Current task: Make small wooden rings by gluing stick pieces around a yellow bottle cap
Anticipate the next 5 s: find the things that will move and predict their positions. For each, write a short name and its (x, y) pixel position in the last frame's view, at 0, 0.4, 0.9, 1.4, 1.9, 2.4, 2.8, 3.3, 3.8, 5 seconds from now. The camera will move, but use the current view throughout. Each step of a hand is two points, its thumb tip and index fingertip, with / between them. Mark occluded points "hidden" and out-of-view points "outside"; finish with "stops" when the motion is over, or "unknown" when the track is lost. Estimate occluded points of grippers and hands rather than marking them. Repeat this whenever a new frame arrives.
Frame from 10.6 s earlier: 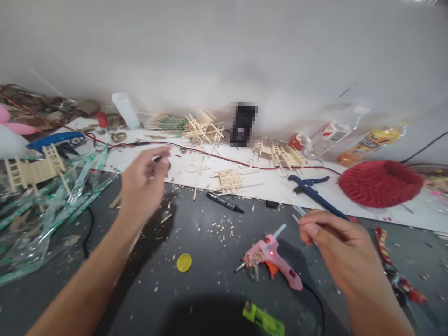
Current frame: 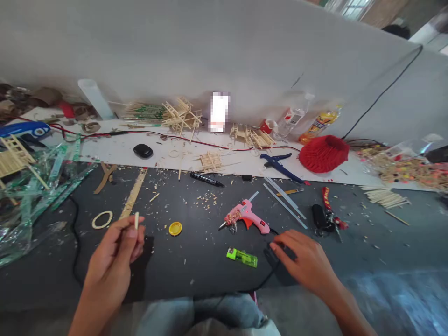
thin wooden stick: (137, 222) (154, 251) (175, 310) (166, 285) (162, 271) (161, 266) (168, 256) hidden hidden hidden
blue cutting pliers: (278, 165) (280, 165) (278, 163) (261, 243) (194, 272) (194, 272) (195, 277) (196, 279) (199, 271) (212, 227)
left hand: (136, 224)/(143, 219) (156, 254)/(158, 242) (175, 303)/(180, 277) (147, 283)/(173, 292) (169, 254)/(181, 273) (167, 254)/(176, 272) (168, 257)/(172, 274) (176, 258)/(177, 277) (193, 247)/(190, 239) (196, 202)/(196, 200)
right hand: (271, 246)/(275, 249) (285, 160)/(285, 156) (282, 156)/(282, 156) (255, 253)/(256, 243) (196, 299)/(199, 304) (208, 299)/(208, 301) (208, 307)/(208, 301) (207, 308)/(208, 304) (225, 290)/(219, 286) (233, 228)/(231, 225)

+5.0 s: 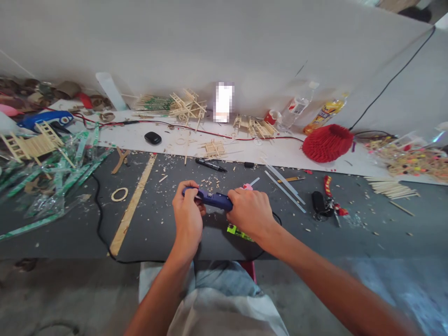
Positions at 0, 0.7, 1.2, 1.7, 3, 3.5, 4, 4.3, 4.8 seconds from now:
thin wooden stick: hidden (163, 194) (173, 202) hidden (172, 216) hidden hidden hidden (169, 186)
blue cutting pliers: (214, 200) (205, 182) (211, 188) (206, 219) (203, 222) (196, 200) (199, 177) (207, 181) (217, 169)
left hand: (200, 180)/(200, 180) (173, 183)/(176, 184) (174, 199)/(185, 212) unknown
right hand: (233, 205)/(232, 204) (215, 182)/(218, 175) (212, 198)/(219, 203) (203, 232)/(210, 238) (218, 235)/(219, 234) (220, 213)/(216, 208) (214, 185)/(220, 180) (222, 184)/(225, 178) (224, 176)/(229, 173)

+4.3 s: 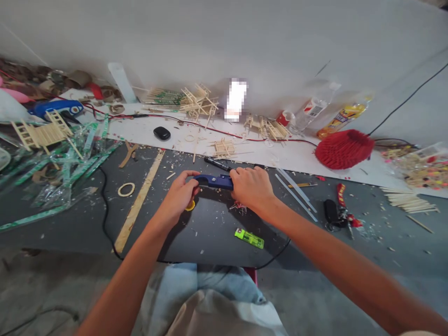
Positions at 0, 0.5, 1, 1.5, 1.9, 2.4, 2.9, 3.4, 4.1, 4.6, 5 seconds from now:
thin wooden stick: hidden (177, 185) (191, 196) (192, 202) (184, 209) hidden hidden hidden hidden hidden (176, 183)
blue cutting pliers: (216, 181) (227, 170) (216, 207) (215, 212) (213, 214) (208, 211) (208, 223) (207, 222) (202, 196) (208, 182) (214, 180)
left hand: (203, 174)/(201, 173) (190, 180)/(191, 181) (192, 198)/(198, 209) (190, 207)/(199, 209) (190, 207)/(195, 194) (190, 193)/(194, 186) (185, 205)/(191, 192) (186, 204)/(193, 192) (181, 178)/(184, 170) (199, 170)/(197, 170) (189, 177)/(189, 179)
right hand: (230, 186)/(234, 179) (234, 178)/(240, 175) (211, 222)/(213, 227) (204, 224)/(211, 236) (216, 230)/(223, 233) (226, 228)/(227, 227) (221, 237)/(223, 237) (219, 234)/(216, 227) (222, 213)/(221, 211) (222, 189)/(228, 187) (223, 182)/(228, 175)

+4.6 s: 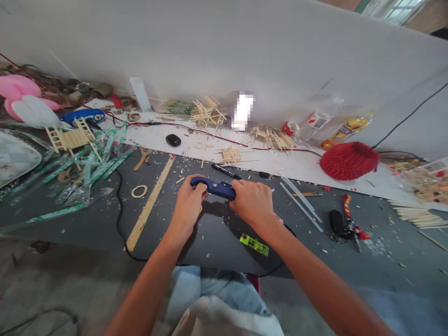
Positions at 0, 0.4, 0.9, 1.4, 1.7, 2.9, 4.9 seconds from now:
thin wooden stick: hidden (185, 187) (193, 195) (203, 202) (203, 202) hidden (210, 193)
blue cutting pliers: (216, 188) (220, 186) (226, 196) (223, 214) (222, 218) (217, 190) (222, 205)
left hand: (208, 176)/(206, 175) (198, 182)/(197, 184) (194, 194)/(203, 209) (198, 201)/(203, 229) (201, 202)/(201, 231) (210, 173)/(207, 176) (205, 193)/(206, 219)
right hand: (229, 195)/(234, 193) (230, 188)/(234, 182) (223, 206)/(227, 207) (215, 224)/(221, 231) (216, 226)/(223, 235) (233, 203)/(232, 202) (213, 209)/(206, 217)

